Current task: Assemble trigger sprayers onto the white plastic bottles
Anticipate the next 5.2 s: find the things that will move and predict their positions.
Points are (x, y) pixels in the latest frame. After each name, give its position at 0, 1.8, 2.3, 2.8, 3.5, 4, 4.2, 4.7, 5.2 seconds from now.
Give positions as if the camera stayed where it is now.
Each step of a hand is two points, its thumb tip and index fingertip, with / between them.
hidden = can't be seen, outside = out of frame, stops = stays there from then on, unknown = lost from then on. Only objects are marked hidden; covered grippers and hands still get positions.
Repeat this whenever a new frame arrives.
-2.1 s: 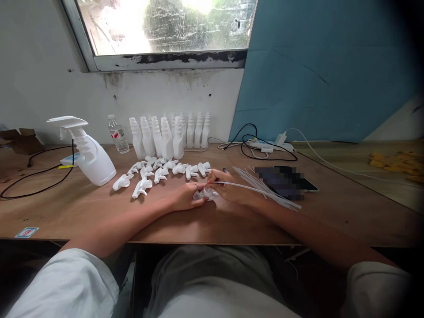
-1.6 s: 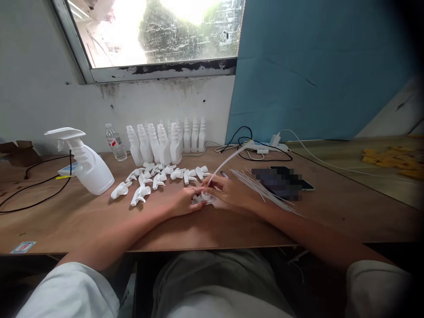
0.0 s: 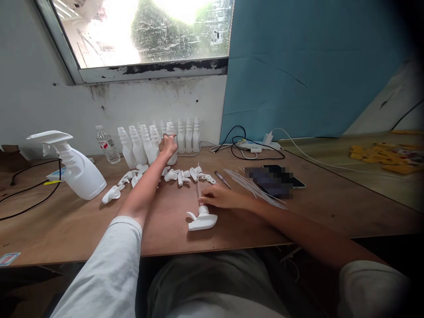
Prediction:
white trigger sprayer head: (202, 221) (210, 125) (198, 135) (193, 137) (194, 138) stops
white plastic bottle: (171, 148) (198, 181) (195, 185) (190, 189) (191, 189) (192, 189) stops
left hand: (175, 143)/(176, 136) (194, 183)/(213, 173) (175, 165)/(185, 163) (184, 139)/(187, 130) (184, 141)/(188, 133) stops
right hand: (199, 200)/(207, 205) (211, 142)/(209, 138) (198, 151)/(195, 146) (198, 150)/(188, 150) (194, 150)/(190, 149) (196, 149)/(190, 145) (191, 153)/(191, 146) (197, 150)/(190, 153) (196, 155)/(185, 155)

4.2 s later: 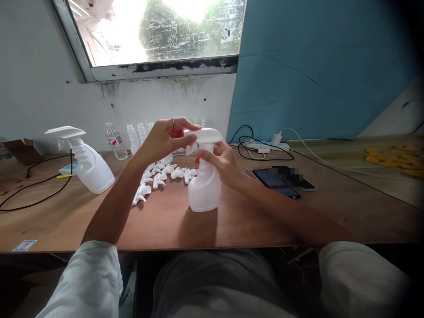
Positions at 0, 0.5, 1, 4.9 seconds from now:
white trigger sprayer head: (207, 136) (207, 136) (207, 137) (37, 138)
white plastic bottle: (205, 185) (205, 185) (206, 185) (69, 170)
left hand: (196, 138)/(199, 132) (197, 138)/(199, 132) (196, 138)/(200, 131) (75, 84)/(80, 84)
right hand: (203, 150)/(201, 143) (208, 147)/(201, 151) (207, 152)/(195, 152) (218, 180)/(218, 179)

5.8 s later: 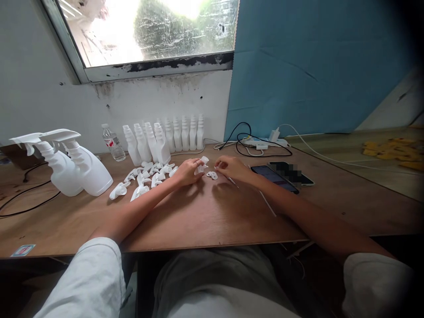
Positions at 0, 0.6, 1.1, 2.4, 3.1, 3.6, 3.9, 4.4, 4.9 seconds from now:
white trigger sprayer head: (202, 164) (201, 196) (199, 199) (201, 200) (203, 200) (204, 197) stops
thin plastic dip tube: hidden hidden hidden hidden hidden hidden (257, 184) (238, 158) (222, 153)
left hand: (204, 174)/(205, 166) (192, 204)/(197, 201) (194, 203)/(198, 195) (196, 202)/(205, 199) (196, 201)/(204, 197) (197, 202)/(203, 189) (197, 201)/(205, 189) stops
right hand: (215, 169)/(215, 167) (210, 189)/(209, 187) (204, 198)/(204, 197) (207, 198)/(203, 199) (209, 198)/(204, 198) (248, 181)/(258, 181) (254, 194)/(266, 194) (238, 165)/(246, 168) (217, 169)/(216, 172)

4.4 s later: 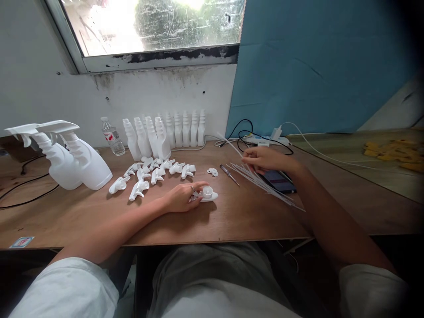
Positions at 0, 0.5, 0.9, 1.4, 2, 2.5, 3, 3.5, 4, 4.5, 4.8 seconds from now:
white trigger sprayer head: (207, 194) (207, 195) (207, 194) (207, 194) (206, 195) (205, 196) (202, 196) (202, 199) (218, 200) (224, 199) (253, 170)
thin plastic dip tube: (240, 155) (226, 149) (227, 148) (227, 148) (222, 146) (217, 149) (219, 148) (205, 148) (197, 151) (195, 156) (212, 133)
white plastic bottle: (163, 142) (163, 142) (163, 142) (163, 142) (163, 142) (163, 142) (163, 142) (162, 144) (178, 133) (179, 130) (173, 128)
left hand: (201, 198)/(208, 185) (201, 198)/(208, 185) (201, 198)/(209, 185) (201, 198)/(208, 186) (200, 196)/(209, 182) (201, 198)/(208, 185) (196, 185)/(201, 172) (164, 127)/(155, 125) (183, 135)/(182, 125) (184, 133)/(182, 122) (181, 130)/(178, 119)
right hand: (240, 162)/(248, 165) (219, 165)/(218, 168) (219, 168)/(217, 173) (218, 165)/(215, 170) (207, 181)/(213, 187) (204, 184)/(211, 191) (206, 181)/(210, 189) (204, 185)/(203, 188) (211, 178)/(214, 190) (211, 179)/(213, 184) (231, 148)/(228, 147)

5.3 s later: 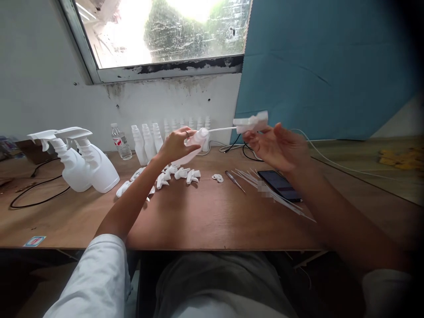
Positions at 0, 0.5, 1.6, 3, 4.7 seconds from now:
white trigger sprayer head: (252, 122) (217, 126) (213, 133) (214, 135) (115, 126)
white plastic bottle: (192, 145) (210, 175) (210, 179) (210, 182) (124, 158)
left hand: (200, 147)/(199, 136) (216, 168)/(207, 158) (203, 132)/(205, 127) (206, 135)/(208, 130) (116, 126)/(113, 122)
right hand: (268, 120)/(256, 125) (216, 136)/(222, 130) (211, 144)/(209, 136) (208, 146)/(208, 144) (188, 199)/(188, 197)

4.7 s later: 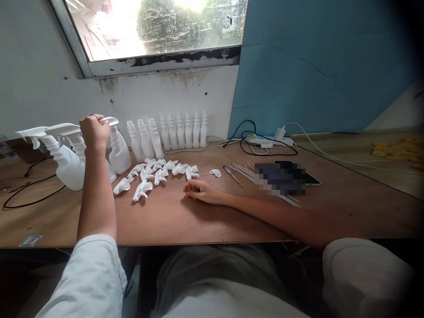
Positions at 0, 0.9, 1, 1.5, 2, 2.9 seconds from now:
white trigger sprayer head: (109, 122) (101, 122) (101, 122) (94, 124) stops
white trigger sprayer head: (191, 171) (191, 171) (191, 171) (191, 171) (193, 174) (206, 183)
left hand: (110, 122)/(107, 118) (111, 124)/(97, 117) (110, 126)/(96, 117) (122, 121)/(115, 114) (198, 180)/(200, 169) (206, 184)/(205, 181)
right hand: (186, 194)/(186, 193) (187, 194)/(186, 193) (187, 194)/(186, 193) (189, 192)/(188, 191) (217, 177)/(220, 173) (214, 173)/(213, 171)

